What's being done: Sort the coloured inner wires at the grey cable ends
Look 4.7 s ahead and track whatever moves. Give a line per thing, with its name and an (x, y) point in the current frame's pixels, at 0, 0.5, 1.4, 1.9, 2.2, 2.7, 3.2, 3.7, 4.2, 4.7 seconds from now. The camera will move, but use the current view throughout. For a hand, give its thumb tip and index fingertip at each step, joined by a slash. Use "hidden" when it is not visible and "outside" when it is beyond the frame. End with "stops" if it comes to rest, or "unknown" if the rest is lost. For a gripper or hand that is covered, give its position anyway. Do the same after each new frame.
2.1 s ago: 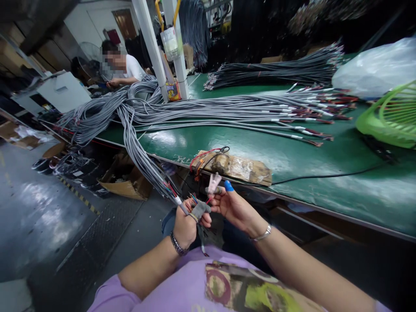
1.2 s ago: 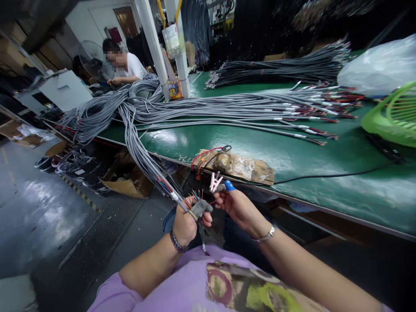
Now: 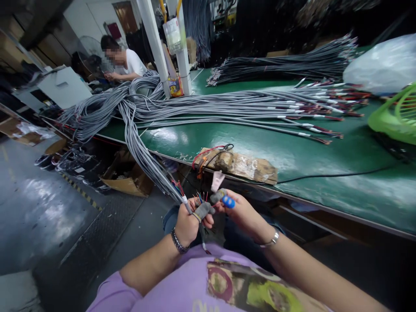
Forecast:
grey cable with coloured inner wires: (188, 205) (182, 202) (190, 197) (190, 200) (185, 202) (190, 197) (189, 201) (183, 207) (203, 213) (201, 217)
left hand: (209, 202)/(211, 212) (204, 196)/(207, 203) (210, 193)/(210, 200) (209, 196)/(209, 202) (206, 195)/(209, 202) (210, 192)/(210, 198) (208, 195)/(210, 202) (199, 199)/(207, 201) (212, 229)/(211, 196) (205, 225)/(212, 206)
right hand: (221, 197)/(217, 201) (224, 180)/(215, 191) (221, 170)/(214, 179) (222, 170)/(214, 181) (221, 174)/(213, 180) (222, 170)/(212, 179) (228, 171)/(215, 180) (228, 187)/(223, 192) (202, 227)/(198, 226) (225, 207)/(223, 208)

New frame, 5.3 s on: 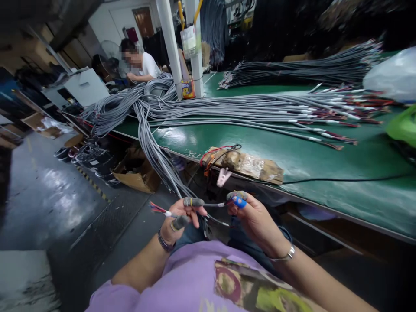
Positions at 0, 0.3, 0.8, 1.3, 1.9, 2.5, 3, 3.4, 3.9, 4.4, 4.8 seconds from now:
grey cable with coloured inner wires: (205, 205) (200, 206) (205, 206) (208, 212) (205, 208) (202, 200) (199, 199) (198, 199) (205, 209) (206, 207) (202, 191)
left hand: (188, 215)/(200, 203) (200, 216)/(198, 209) (205, 201)/(209, 197) (221, 210)/(215, 214) (222, 209)/(215, 214) (218, 200)/(216, 208) (215, 197)/(211, 202) (213, 197)/(209, 203) (222, 211)/(213, 219) (223, 214)/(212, 221) (218, 199)/(213, 205)
right hand: (234, 198)/(229, 197) (230, 201)/(225, 199) (229, 200)/(224, 202) (225, 200)/(221, 200) (217, 199)/(217, 202) (218, 195)/(220, 201) (218, 199)/(221, 204) (218, 204)/(222, 210) (221, 201)/(226, 206) (229, 188)/(230, 195) (226, 174)/(220, 183)

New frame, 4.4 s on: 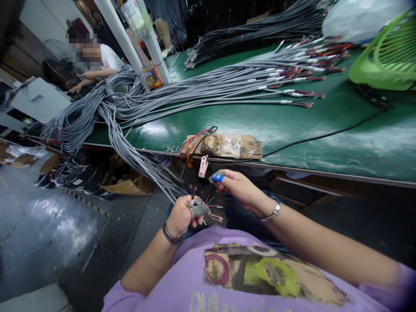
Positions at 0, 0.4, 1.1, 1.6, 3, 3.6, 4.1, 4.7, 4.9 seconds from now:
grey cable with coloured inner wires: (193, 203) (184, 188) (190, 183) (185, 192) (184, 193) (192, 191) (192, 192) (185, 195) (187, 192)
left hand: (210, 206)/(202, 215) (201, 192)/(199, 199) (205, 187)/(204, 192) (202, 189)/(201, 196) (200, 187)/(198, 195) (205, 184)/(204, 191) (206, 185)/(204, 195) (198, 186)/(198, 191) (199, 184)/(199, 190)
right hand: (211, 177)/(214, 183) (204, 164)/(201, 174) (208, 157)/(201, 167) (205, 161)/(202, 168) (205, 162)/(202, 169) (210, 156)/(201, 168) (207, 155)/(200, 164) (207, 159)/(200, 167) (206, 159)/(200, 167)

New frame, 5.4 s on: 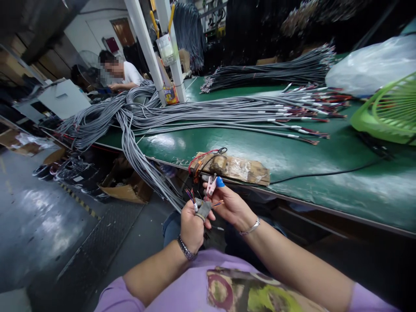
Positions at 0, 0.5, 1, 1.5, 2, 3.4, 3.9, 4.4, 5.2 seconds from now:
grey cable with coloured inner wires: (196, 207) (192, 213) (204, 222) (199, 218) (197, 214) (195, 202) (194, 209) (198, 224) (183, 213)
left hand: (209, 201)/(207, 208) (206, 206)/(204, 214) (220, 222)/(216, 228) (216, 216)/(211, 227) (213, 211)/(209, 225) (211, 198)/(211, 207) (208, 204)/(207, 213) (216, 222)/(209, 228) (198, 208)/(200, 216)
right hand: (214, 177)/(209, 182) (218, 186)/(210, 194) (206, 212)/(210, 213) (207, 210)/(209, 211) (209, 206)/(212, 208) (219, 174)/(208, 186) (227, 196)/(213, 200) (208, 215)/(210, 219) (220, 196)/(215, 207)

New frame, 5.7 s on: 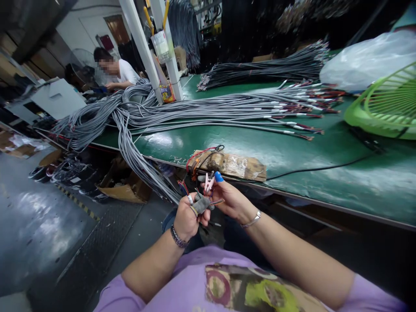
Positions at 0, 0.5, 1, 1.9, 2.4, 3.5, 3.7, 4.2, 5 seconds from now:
grey cable with coloured inner wires: (191, 200) (193, 199) (192, 202) (194, 201) (186, 205) (190, 209) (197, 213) (195, 210) (185, 211)
left hand: (209, 198)/(206, 207) (210, 197)/(207, 206) (208, 199)/(206, 207) (209, 197)/(207, 207) (201, 199)/(202, 206) (204, 202)/(203, 211) (212, 210)/(209, 219) (209, 206)/(208, 217) (201, 205)/(201, 211)
right hand: (213, 172)/(205, 181) (213, 170)/(207, 181) (216, 170)/(205, 181) (212, 174)/(207, 182) (211, 176)/(207, 182) (214, 180)/(207, 193) (207, 203)/(211, 205) (217, 205)/(216, 206) (205, 204)/(210, 208)

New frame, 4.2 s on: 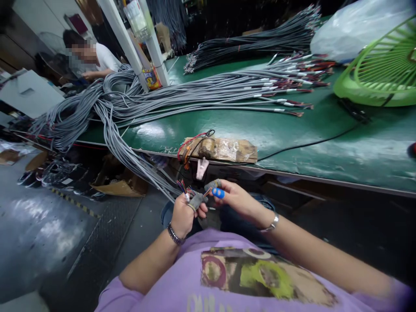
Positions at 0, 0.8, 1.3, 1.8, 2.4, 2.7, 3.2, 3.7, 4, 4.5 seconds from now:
grey cable with coloured inner wires: (188, 198) (179, 200) (177, 200) (176, 198) (180, 190) (183, 189) (184, 195) (183, 191) (185, 190) (181, 197)
left hand: (202, 193)/(202, 203) (194, 193)/(196, 199) (191, 193)/(192, 199) (190, 190)/(192, 198) (198, 187)/(202, 194) (200, 186)/(203, 194) (200, 191)/(201, 200) (199, 186)/(200, 195) (201, 184)/(200, 195) (197, 191)/(200, 199)
right hand: (209, 191)/(209, 192) (198, 191)/(203, 195) (199, 196)/(204, 197) (201, 206)/(207, 207) (204, 164)/(200, 177) (205, 159)/(199, 170) (205, 160)/(197, 169) (207, 161)/(201, 174) (205, 158)/(199, 167) (204, 161)/(199, 168)

